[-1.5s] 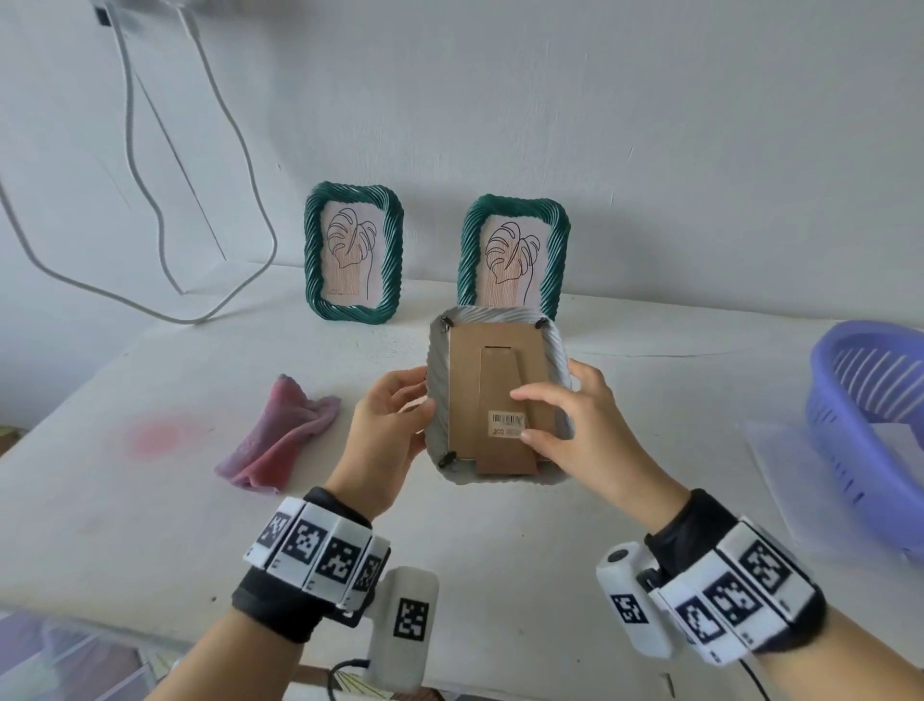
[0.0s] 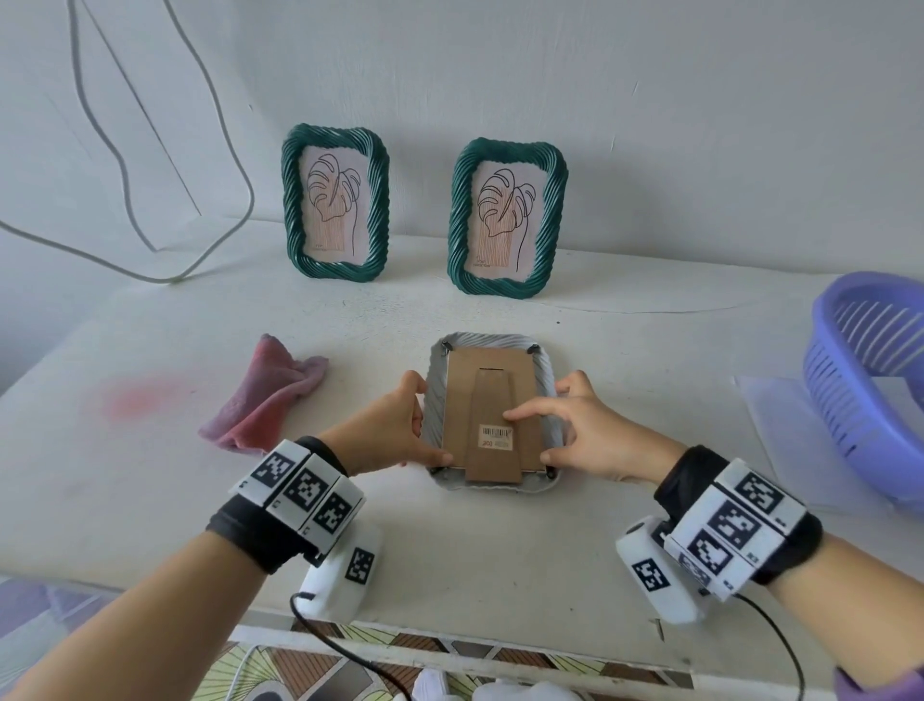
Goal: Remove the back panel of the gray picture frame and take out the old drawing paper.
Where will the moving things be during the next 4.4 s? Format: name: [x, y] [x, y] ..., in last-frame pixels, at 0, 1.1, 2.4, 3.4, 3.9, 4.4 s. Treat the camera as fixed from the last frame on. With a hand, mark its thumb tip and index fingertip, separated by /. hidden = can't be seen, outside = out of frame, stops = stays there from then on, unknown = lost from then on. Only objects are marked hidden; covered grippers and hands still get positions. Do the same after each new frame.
left hand: [454, 459]/[438, 396] [428, 414]/[445, 333] [431, 410]/[456, 342] [438, 399]/[454, 333] [449, 435]/[452, 370] [447, 433]/[448, 369]
right hand: [537, 456]/[501, 412] [554, 402]/[533, 345] [552, 403]/[534, 360] [554, 390]/[530, 344] [502, 408]/[497, 360] [490, 391]/[500, 361]

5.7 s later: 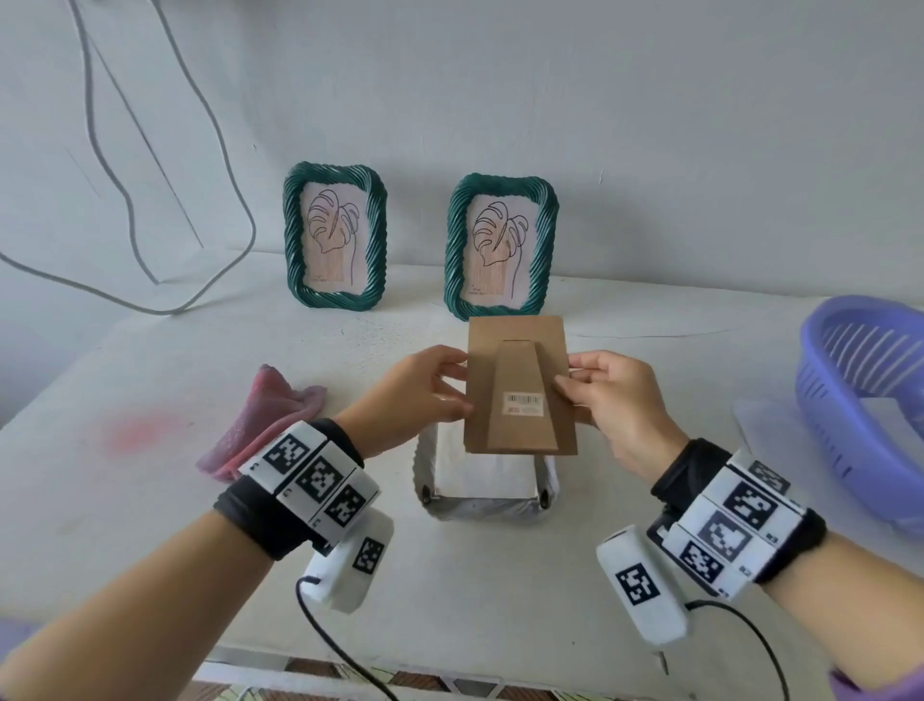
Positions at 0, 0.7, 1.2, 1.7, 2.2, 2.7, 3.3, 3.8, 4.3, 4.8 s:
gray picture frame: [485, 477] [485, 477] [485, 477] [485, 477] [486, 441] [483, 440] [504, 449] stops
brown cardboard back panel: [520, 384] [632, 433] stops
old off-white drawing paper: [484, 471] [484, 471] [484, 471] [484, 471] [485, 431] [498, 427] [513, 376] [619, 404] [805, 449] [823, 452]
purple plastic basket: [869, 405] [869, 405] [869, 405] [869, 405] [869, 405] [869, 405] [869, 405] [869, 405] outside outside
left hand: [470, 408]/[475, 358] [584, 437]/[591, 405] [553, 385]/[559, 359] [425, 426]/[442, 401] [434, 430]/[443, 397] [434, 427]/[450, 409] [469, 390]/[475, 353] [562, 412]/[572, 365] [730, 458]/[736, 397] [763, 458]/[756, 404]
right hand: [557, 379]/[562, 359] [684, 433]/[684, 411] [671, 410]/[663, 402] [552, 416]/[531, 407] [510, 414]/[526, 387] [534, 403]/[541, 378] [568, 363]/[563, 351] [698, 386]/[693, 364] outside/[902, 449] outside

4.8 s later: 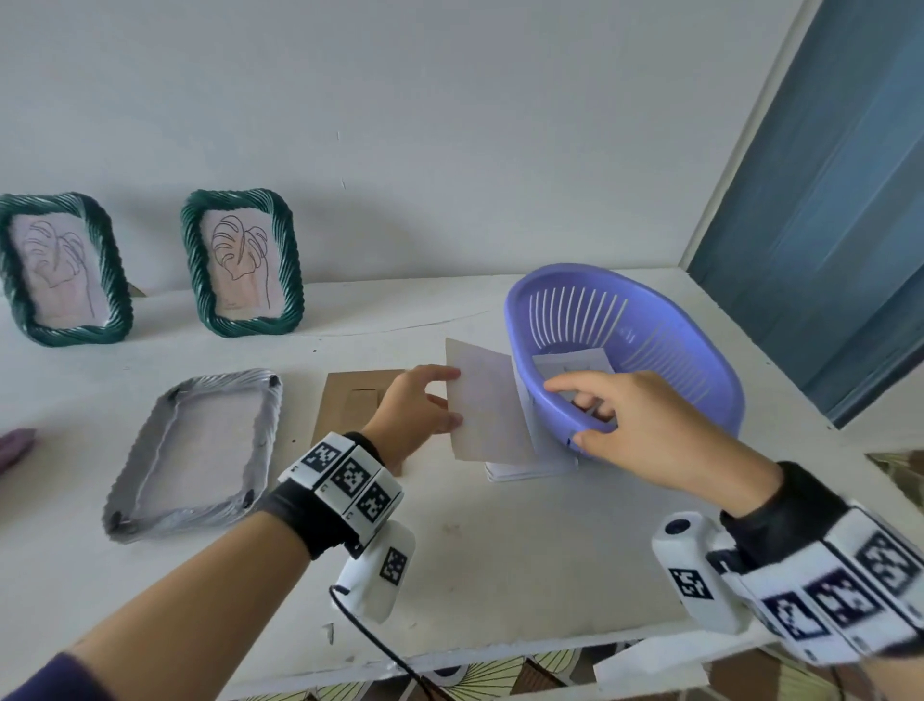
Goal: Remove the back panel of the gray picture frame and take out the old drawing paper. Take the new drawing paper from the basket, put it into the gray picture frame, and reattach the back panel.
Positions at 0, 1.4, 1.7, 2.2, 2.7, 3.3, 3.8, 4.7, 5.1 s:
old off-white drawing paper: [488, 403] [523, 446] [523, 446] [523, 446] [523, 446] [523, 446] hidden hidden hidden
cat drawing paper: [577, 370] [577, 370] [577, 370] [587, 397] [584, 374] [519, 282] [264, 311] [153, 378] [205, 435]
purple plastic basket: [624, 361] [616, 380] [616, 380] [614, 382] [615, 382] [621, 364] stops
left hand: [459, 418]/[460, 371] [546, 382]/[521, 328] [545, 387]/[524, 333] [543, 386]/[522, 334] [546, 378]/[520, 327] [464, 276]/[455, 238] [231, 314]/[229, 303] [118, 396]/[114, 344] [172, 447]/[175, 368]
right hand: [573, 430]/[536, 379] [599, 317]/[569, 289] [579, 345]/[547, 330] [590, 360]/[564, 344] [596, 320]/[570, 317] [549, 182]/[524, 163] [251, 314]/[229, 274] [193, 370]/[184, 327] [212, 453]/[230, 384]

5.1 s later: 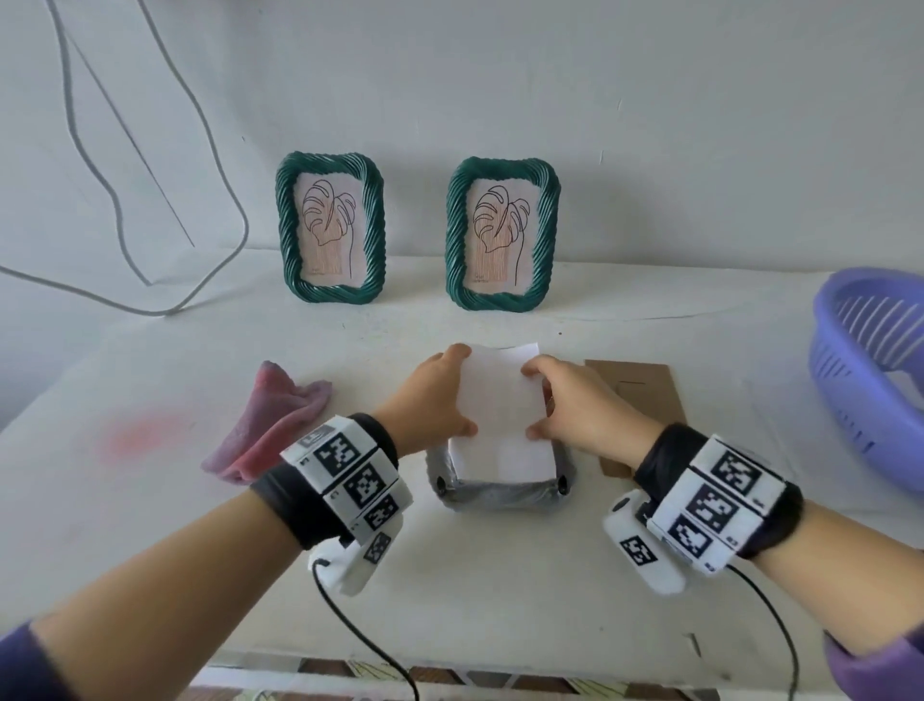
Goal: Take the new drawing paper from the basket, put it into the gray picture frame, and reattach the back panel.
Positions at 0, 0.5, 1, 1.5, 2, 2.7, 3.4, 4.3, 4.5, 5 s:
brown cardboard back panel: [640, 405] [640, 405] [640, 405] [640, 405] [642, 422] [644, 409] [527, 375] [495, 420] stops
cat drawing paper: [501, 413] [499, 426] [497, 424] [496, 423] [496, 394] [496, 394] [496, 394] hidden hidden hidden
left hand: [480, 422]/[471, 342] [476, 442]/[464, 388] [469, 438]/[456, 395] [491, 401]/[482, 348] [611, 424]/[609, 385] [611, 427]/[611, 384] [494, 398]/[487, 336] [469, 434]/[461, 389] [470, 435]/[462, 395] [470, 434]/[460, 398]
right hand: [520, 433]/[520, 364] [522, 445]/[521, 392] [521, 448]/[516, 390] [554, 412]/[551, 361] [670, 426]/[678, 388] [688, 406]/[675, 376] [577, 380]/[572, 353] [544, 413]/[531, 393] stops

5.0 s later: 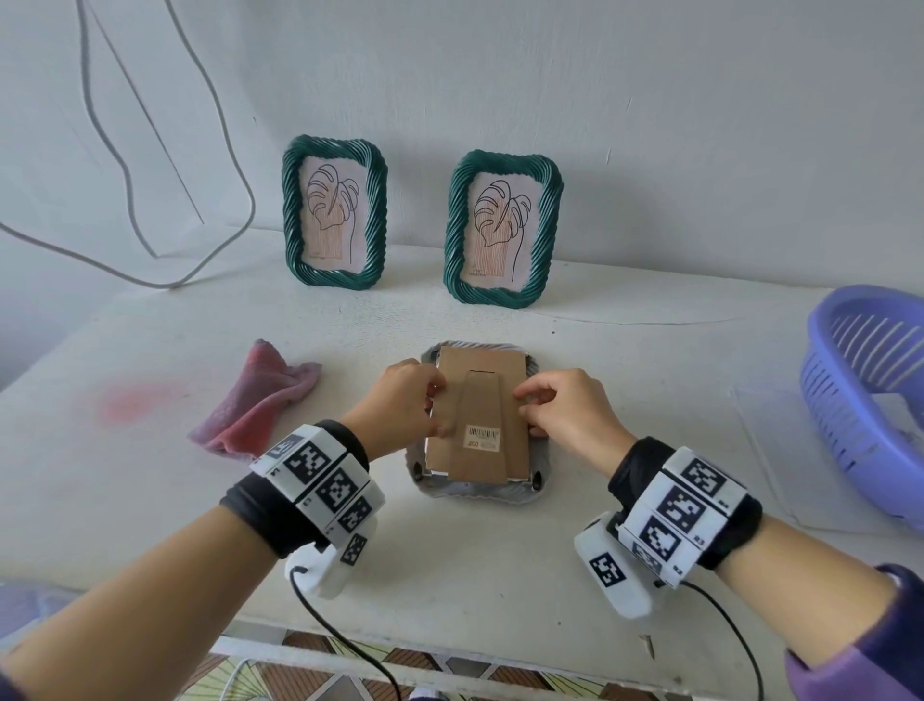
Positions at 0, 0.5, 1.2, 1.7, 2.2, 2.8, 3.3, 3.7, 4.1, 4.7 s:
left hand: [451, 423]/[445, 388] [446, 427]/[446, 394] [452, 416]/[445, 371] [455, 421]/[453, 384] [452, 427]/[458, 389] [490, 435]/[494, 362] [489, 438]/[493, 365] [488, 439]/[492, 365] [479, 437]/[480, 368] [438, 403]/[432, 352]
right hand: [520, 406]/[511, 389] [521, 403]/[510, 391] [523, 403]/[512, 384] [524, 408]/[516, 395] [524, 416]/[513, 409] [527, 391]/[528, 365] [520, 399]/[523, 359] [519, 396]/[517, 355] [482, 433]/[483, 386] [482, 435]/[479, 390]

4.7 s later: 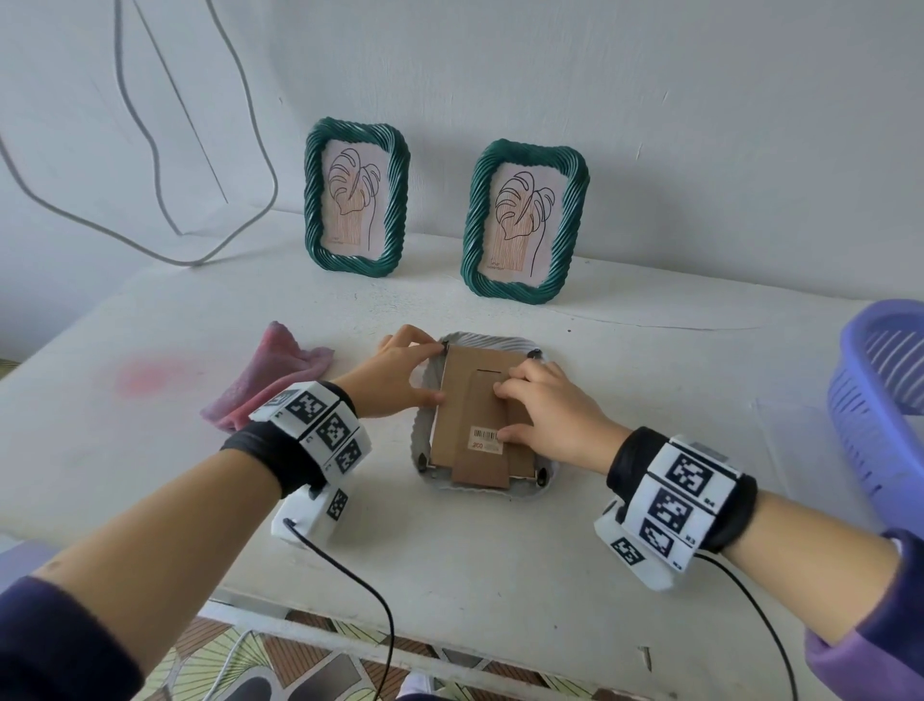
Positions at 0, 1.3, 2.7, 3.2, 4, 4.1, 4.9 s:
left hand: [447, 396]/[444, 345] [434, 395]/[444, 345] [460, 401]/[464, 339] [485, 471]/[484, 378] [486, 473]/[483, 377] [486, 471]/[483, 377] [417, 462]/[423, 450]
right hand: [490, 431]/[489, 386] [489, 433]/[489, 392] [489, 432]/[490, 386] [545, 468]/[541, 462] [545, 490]/[529, 477] [541, 478]/[521, 459] [514, 469]/[479, 452]

